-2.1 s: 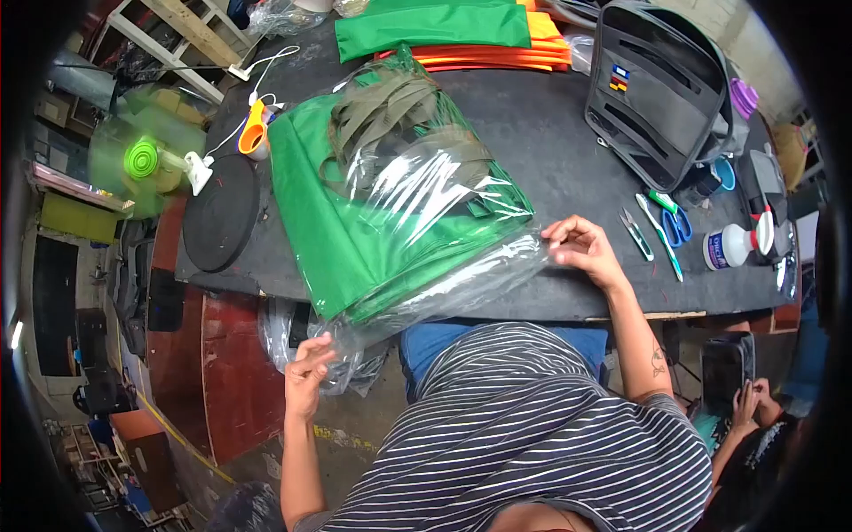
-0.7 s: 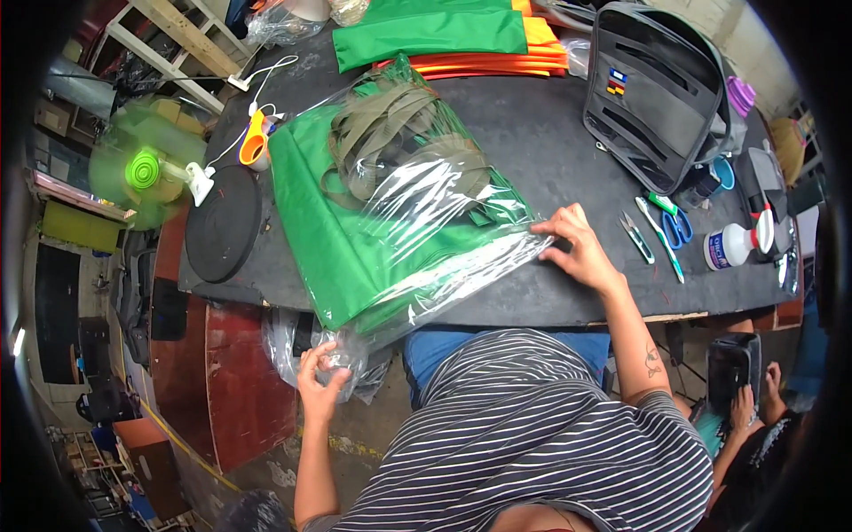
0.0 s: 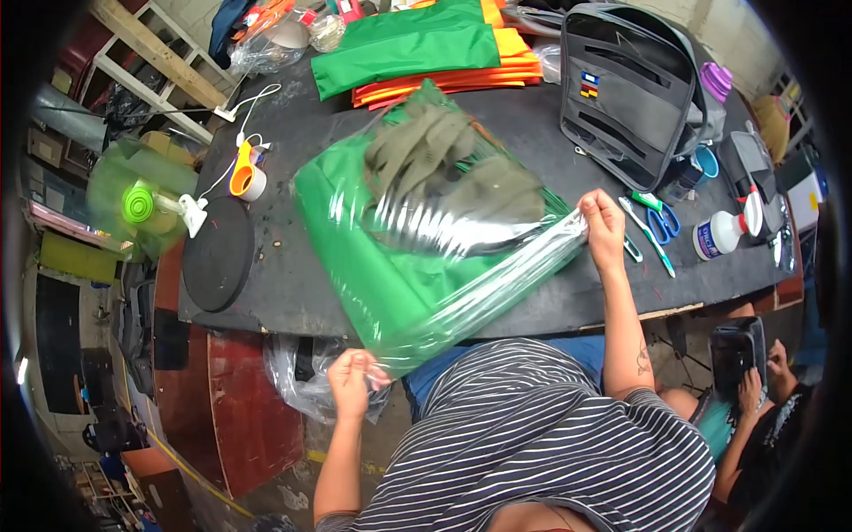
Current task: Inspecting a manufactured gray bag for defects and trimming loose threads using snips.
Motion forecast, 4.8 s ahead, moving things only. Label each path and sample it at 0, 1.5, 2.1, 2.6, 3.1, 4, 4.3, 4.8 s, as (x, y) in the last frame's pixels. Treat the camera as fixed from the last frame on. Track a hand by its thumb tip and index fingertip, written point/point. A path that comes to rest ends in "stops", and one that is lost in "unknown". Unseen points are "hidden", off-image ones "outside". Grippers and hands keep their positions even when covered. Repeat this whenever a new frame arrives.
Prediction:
clear plastic pack of green tote bags: (429, 226) (440, 223) (439, 222) (440, 217) (436, 218) (444, 216) (444, 220) (451, 214)
gray zippered bag with colored logo: (631, 96) (574, 44) (578, 25) outside (592, 0) (583, 72) (583, 72) (611, 78)
left hand: (359, 350)/(372, 362) (377, 332)/(382, 350) (385, 341)/(388, 351) (383, 339)/(385, 354) (381, 339)/(383, 353) (371, 328)/(376, 344) (374, 328)/(380, 344) (378, 330)/(387, 346)
right hand: (585, 198)/(580, 212) (608, 107)/(661, 60) (634, 7)/outside unknown

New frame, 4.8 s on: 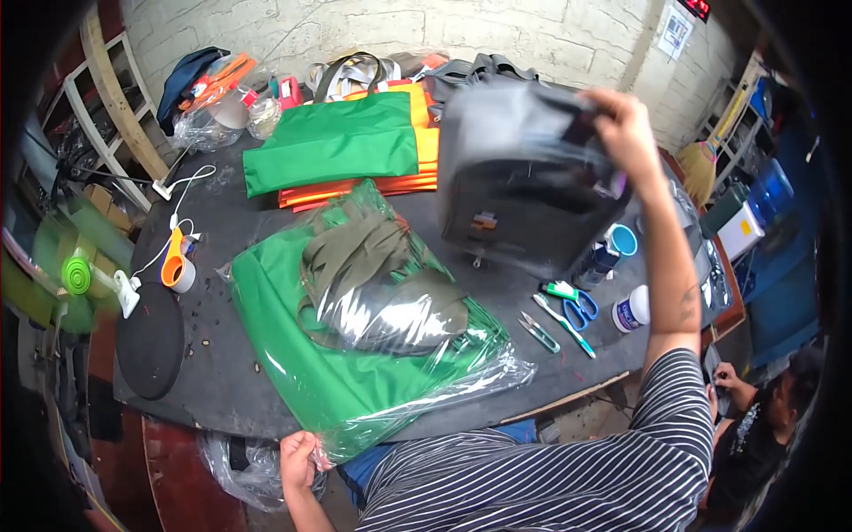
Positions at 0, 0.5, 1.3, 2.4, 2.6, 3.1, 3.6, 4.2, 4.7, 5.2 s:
clear plastic pack of green tote bags: (370, 319) (362, 324) (365, 330) (363, 332) (343, 315) (348, 353) (344, 325) (353, 335) stops
gray zippered bag with colored logo: (530, 173) (547, 33) hidden (544, 98) stops
left hand: (307, 432)/(317, 446) (310, 440)/(317, 452) (302, 435)/(312, 449) (353, 476)/(354, 460) (303, 452)/(301, 433) (161, 318)/(177, 270) (309, 273)/(286, 256) (252, 321)/(240, 286) (317, 481)/(314, 463) (318, 493)/(320, 478)
right hand: (597, 120)/(580, 95) (566, 71)/(557, 55) (548, 399)/(521, 348) (509, 379)/(490, 372) (485, 373)/(459, 374) (428, 285)/(406, 244) (325, 279)/(323, 248) (381, 242)/(368, 216) (514, 381)/(507, 377) (509, 391)/(496, 388)

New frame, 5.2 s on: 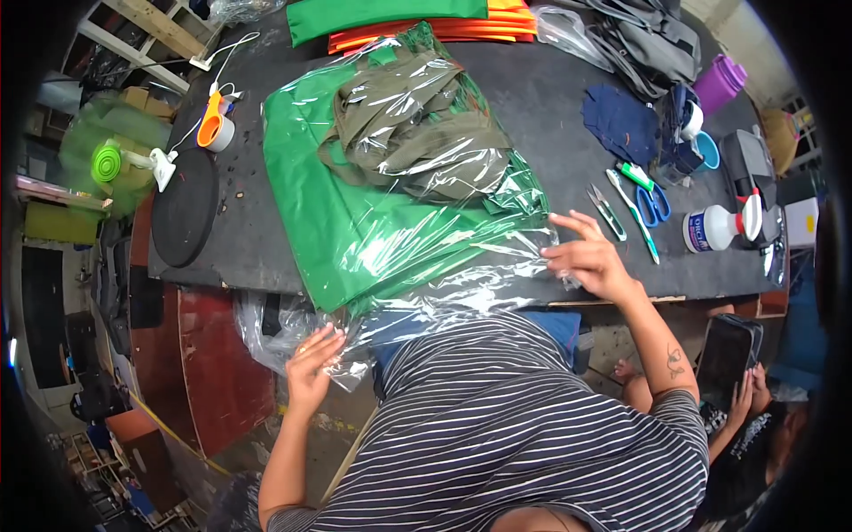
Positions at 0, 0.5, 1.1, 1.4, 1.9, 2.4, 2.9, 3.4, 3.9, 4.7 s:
clear plastic pack of green tote bags: (399, 180) (394, 179) (395, 173) (395, 172) (394, 172) (391, 170) (395, 165) (394, 162) (393, 164) (388, 168)
left hand: (337, 358)/(341, 341) (317, 353)/(327, 350) (330, 349)/(334, 350) (312, 338)/(313, 324) (334, 350)/(329, 332) (301, 318)/(313, 312) (314, 281)/(328, 304) stops
right hand: (565, 272)/(552, 264) (576, 213)/(571, 215) (568, 207)/(575, 200) (571, 209)/(573, 206) (569, 248)/(559, 229) (563, 191)/(554, 201) (541, 164)/(550, 178) (700, 128)/(704, 135) (711, 136)/(724, 131) (509, 198)/(521, 161)

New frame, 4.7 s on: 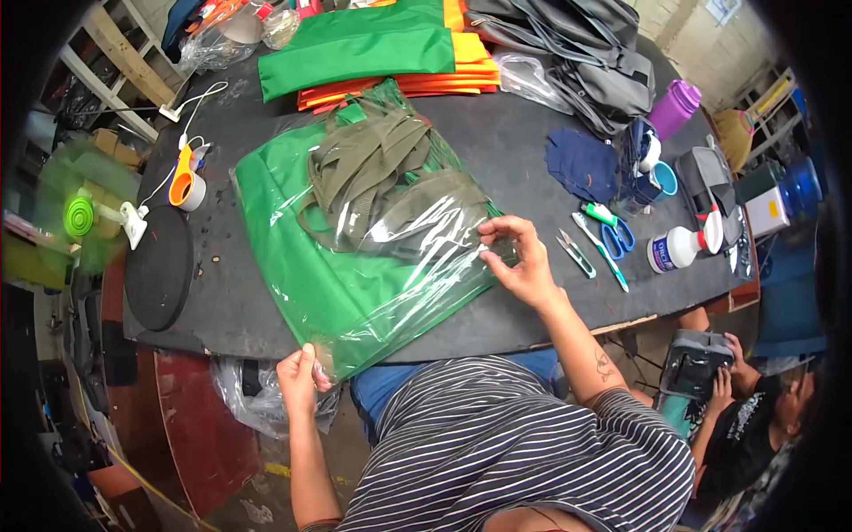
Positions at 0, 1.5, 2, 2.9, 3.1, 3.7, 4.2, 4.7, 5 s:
right hand: (485, 254)/(496, 220) (662, 151)/(671, 143) (618, 196)/(630, 159) (407, 310)/(386, 273) (404, 308)/(382, 244) (649, 166)/(651, 165) (654, 190)/(667, 181) (410, 334)/(385, 275) (349, 350)/(310, 334)

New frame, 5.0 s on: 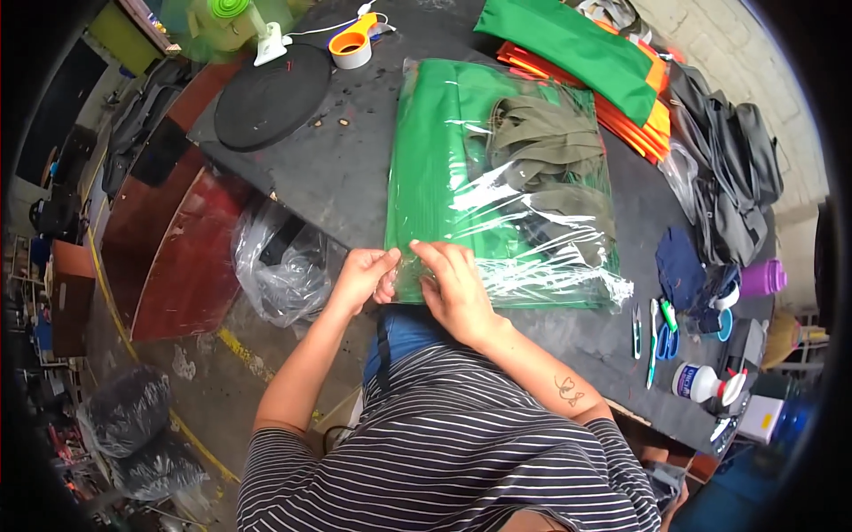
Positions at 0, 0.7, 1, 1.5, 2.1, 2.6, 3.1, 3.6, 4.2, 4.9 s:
clear plastic pack of green tote bags: (499, 184) (498, 184) (464, 213) (458, 215) (458, 215) (458, 215) (458, 215) (458, 215) (451, 205) (744, 247)
green thread snips: (636, 332) (636, 332) (636, 332) (637, 329) (609, 158) (589, 135) (615, 175) (614, 235) stops
left hand: (393, 248)/(390, 276) (391, 250)/(389, 277) (321, 273)/(323, 288) (531, 90)/(511, 68) (525, 131)/(509, 103) (526, 133)/(510, 104) (523, 136)/(509, 107) (451, 68)/(439, 46) (351, 135)/(356, 127) unknown
right hand: (429, 282)/(416, 244) (430, 275)/(440, 213) (618, 299)/(635, 278) (632, 342)/(639, 336) (612, 173)/(619, 153) (598, 152)/(599, 141) (611, 182)/(623, 176) (555, 239)/(565, 237) (521, 233)/(521, 216) (669, 377)/(678, 332)

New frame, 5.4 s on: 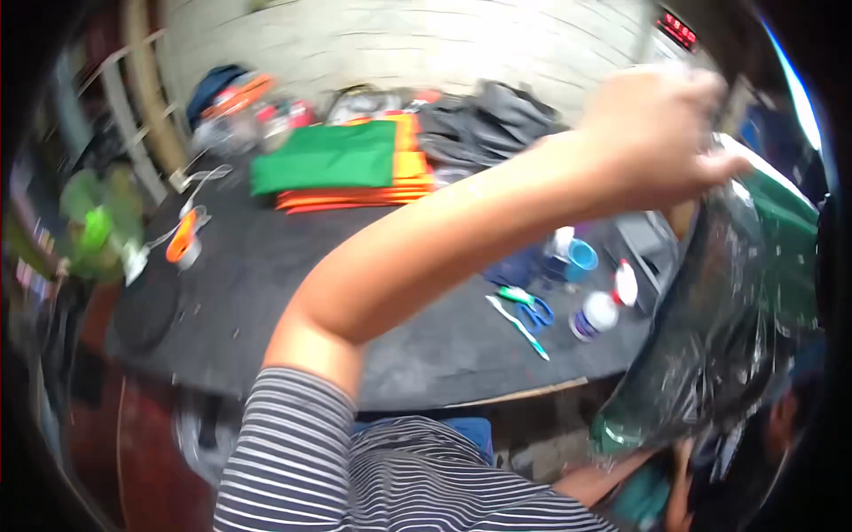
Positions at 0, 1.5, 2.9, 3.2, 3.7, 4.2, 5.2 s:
clear plastic pack of green tote bags: (726, 306) (746, 322) (731, 318) (723, 311) (714, 303) hidden hidden
right hand: (643, 390)/(643, 356) (735, 371)/(737, 350) (742, 347)/(741, 342) (736, 324)/(734, 323) (764, 271)/(759, 267) (691, 377)/(692, 367) (436, 364)/(454, 334)

